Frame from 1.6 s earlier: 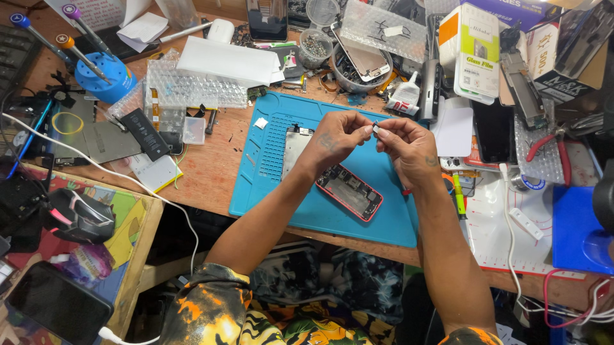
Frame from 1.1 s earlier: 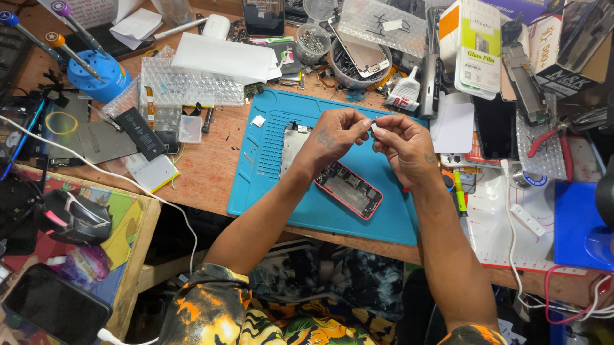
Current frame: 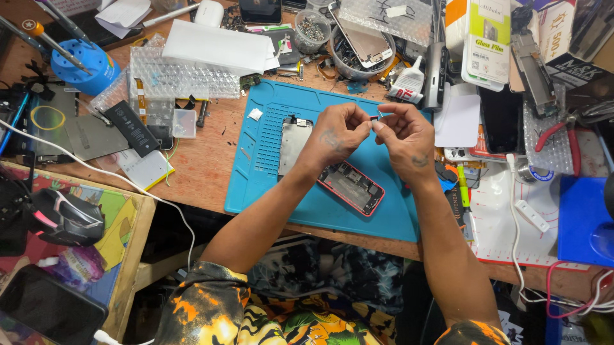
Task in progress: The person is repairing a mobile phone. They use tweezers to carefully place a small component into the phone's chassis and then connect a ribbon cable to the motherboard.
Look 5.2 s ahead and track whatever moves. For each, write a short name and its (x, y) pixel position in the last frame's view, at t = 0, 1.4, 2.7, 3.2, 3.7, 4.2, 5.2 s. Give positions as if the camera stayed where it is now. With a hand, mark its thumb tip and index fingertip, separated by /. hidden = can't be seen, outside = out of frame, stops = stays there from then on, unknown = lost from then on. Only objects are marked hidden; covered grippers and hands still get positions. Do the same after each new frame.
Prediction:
red phone chassis: (350, 188) (351, 187) (346, 182) (346, 184) (344, 182) (346, 182) (349, 167)
tiny phone component: (374, 119) (354, 160) (348, 157) (348, 160) hidden hidden hidden
left hand: (369, 123)/(366, 127) (341, 206)/(337, 161) (342, 203)/(334, 162) (342, 203)/(335, 162) (343, 201)/(334, 161) (341, 198)/(336, 158) (288, 123)/(281, 103)
right hand: (376, 124)/(380, 110) (357, 165)/(359, 160) (352, 163)/(354, 159) (356, 163)/(353, 159) (360, 178)/(350, 163) (349, 180)/(352, 158) (341, 192)/(355, 150)

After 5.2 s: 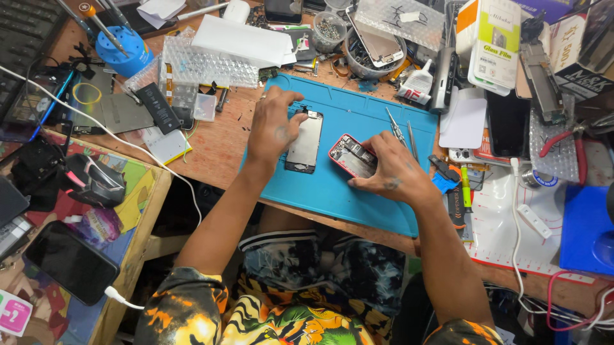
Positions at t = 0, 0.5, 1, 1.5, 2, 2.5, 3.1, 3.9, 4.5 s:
red phone chassis: (360, 162) (356, 166) (359, 176) (359, 176) (359, 176) (359, 176) (355, 185) stops
phone screen assembly with metal backplate: (304, 141) (303, 138) (312, 117) (386, 95) (381, 118) (353, 103) (289, 86) (297, 147) (303, 144)
left hand: (305, 116)/(300, 98) (302, 105)/(299, 103) (302, 82)/(298, 82) (351, 105)/(345, 73) (369, 120)/(373, 119) (351, 114)/(361, 92) (304, 90)/(301, 79) (313, 164)/(294, 131) (322, 169)/(303, 134)
right hand: (350, 186)/(366, 148) (346, 194)/(361, 150) (347, 179)/(364, 138) (413, 107)/(419, 97) (408, 108)/(410, 96) (389, 119)/(379, 113) (349, 195)/(364, 160) (355, 208)/(343, 166) (352, 205)/(348, 165)

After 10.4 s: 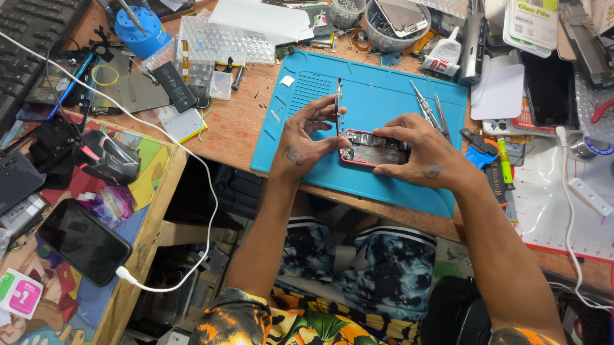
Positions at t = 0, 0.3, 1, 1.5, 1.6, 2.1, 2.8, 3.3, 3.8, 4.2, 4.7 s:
right hand: (378, 175)/(372, 134) (377, 175)/(373, 134) (377, 175)/(373, 134) (378, 176)/(372, 135) (378, 175)/(373, 134) (378, 175)/(373, 134) (378, 175)/(374, 135) (380, 174)/(376, 133) (376, 171)/(372, 145) (366, 174)/(362, 142) (362, 172)/(354, 136)

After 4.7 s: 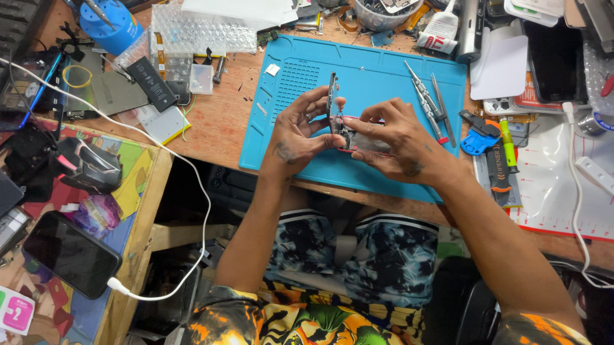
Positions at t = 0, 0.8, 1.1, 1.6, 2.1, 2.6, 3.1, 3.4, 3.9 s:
right hand: (353, 161)/(343, 125) (364, 157)/(355, 120) (366, 154)/(357, 122) (363, 155)/(356, 125) (365, 153)/(355, 128) (362, 153)/(354, 132) (360, 154)/(352, 134) stops

